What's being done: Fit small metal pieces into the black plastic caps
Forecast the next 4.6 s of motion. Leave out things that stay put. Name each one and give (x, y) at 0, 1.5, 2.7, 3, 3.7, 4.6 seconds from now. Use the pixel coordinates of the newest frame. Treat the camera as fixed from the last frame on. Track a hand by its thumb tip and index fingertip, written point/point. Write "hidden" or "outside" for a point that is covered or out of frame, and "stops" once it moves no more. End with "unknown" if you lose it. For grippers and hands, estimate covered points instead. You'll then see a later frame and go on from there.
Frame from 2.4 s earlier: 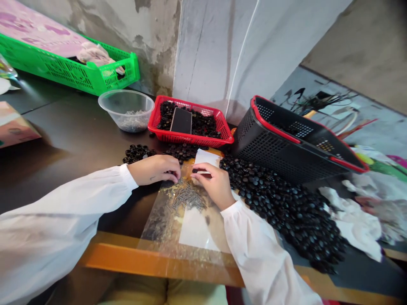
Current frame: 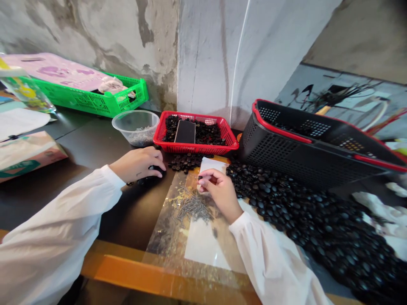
left hand: (164, 175)/(166, 171) (191, 194)/(187, 182) (191, 188)/(188, 180) (192, 187)/(188, 180) (191, 188)/(192, 179) (188, 186)/(193, 177)
right hand: (197, 179)/(199, 177) (186, 190)/(194, 186) (188, 186)/(196, 187) (188, 185)/(195, 186) (188, 188)/(187, 175) (188, 186)/(188, 173)

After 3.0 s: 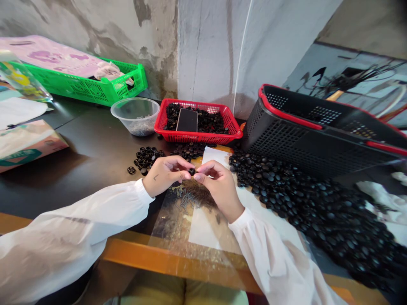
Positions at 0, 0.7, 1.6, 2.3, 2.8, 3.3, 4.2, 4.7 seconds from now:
left hand: (195, 175)/(191, 169) (194, 176)/(196, 167) (192, 174)/(196, 165) (206, 183)/(207, 167) (170, 145)/(166, 146) (164, 161)/(165, 157) (179, 158)/(187, 154) (186, 166)/(188, 161)
right hand: (192, 173)/(199, 174) (192, 175)/(190, 163) (192, 173)/(191, 161) (196, 177)/(189, 174) unknown

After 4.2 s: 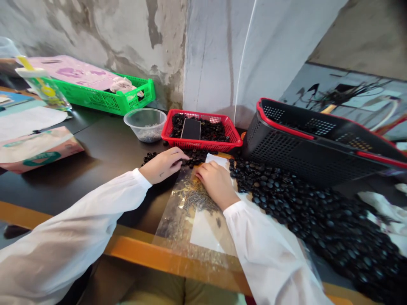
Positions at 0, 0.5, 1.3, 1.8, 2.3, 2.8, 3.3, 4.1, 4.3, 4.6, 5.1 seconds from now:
small black plastic insert: hidden hidden hidden hidden hidden hidden (202, 171) (197, 174) (195, 175) (195, 176) (201, 169)
left hand: (183, 163)/(190, 160) (189, 171)/(191, 167) (194, 176)/(193, 172) (197, 175)/(191, 178) (192, 167)/(187, 167) (188, 164)/(191, 163) (193, 171)/(191, 170) (193, 169)/(188, 169) (193, 172)/(188, 173) (194, 175)/(191, 174) (188, 172)/(191, 163)
right hand: (198, 174)/(198, 175) (201, 177)/(196, 172) (197, 174)/(197, 174) (196, 175)/(195, 175) (204, 159)/(201, 154) (198, 160)/(196, 157) (198, 174)/(201, 169) (194, 177)/(198, 175) (190, 178)/(196, 174) (190, 180)/(197, 176) (199, 171)/(204, 169)

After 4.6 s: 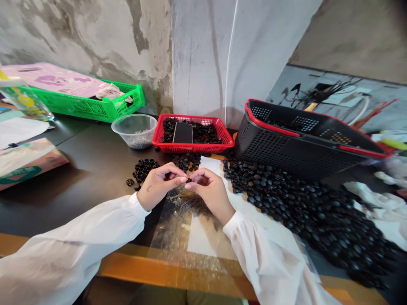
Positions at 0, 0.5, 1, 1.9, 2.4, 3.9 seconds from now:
round black plastic cap: hidden (174, 174) (181, 172) (186, 180) (187, 180) (185, 185)
small black plastic insert: (189, 180) (195, 172) (193, 177) hidden hidden hidden
left hand: (188, 179)/(184, 178) (181, 176)/(185, 167) (181, 170)/(185, 168) (186, 182)/(186, 175) (187, 183)/(186, 177) (189, 192)/(193, 164)
right hand: (183, 184)/(191, 180) (192, 174)/(197, 172) (187, 180)/(192, 177) (185, 181)/(190, 181) (184, 182)/(191, 182) (187, 188)/(181, 179)

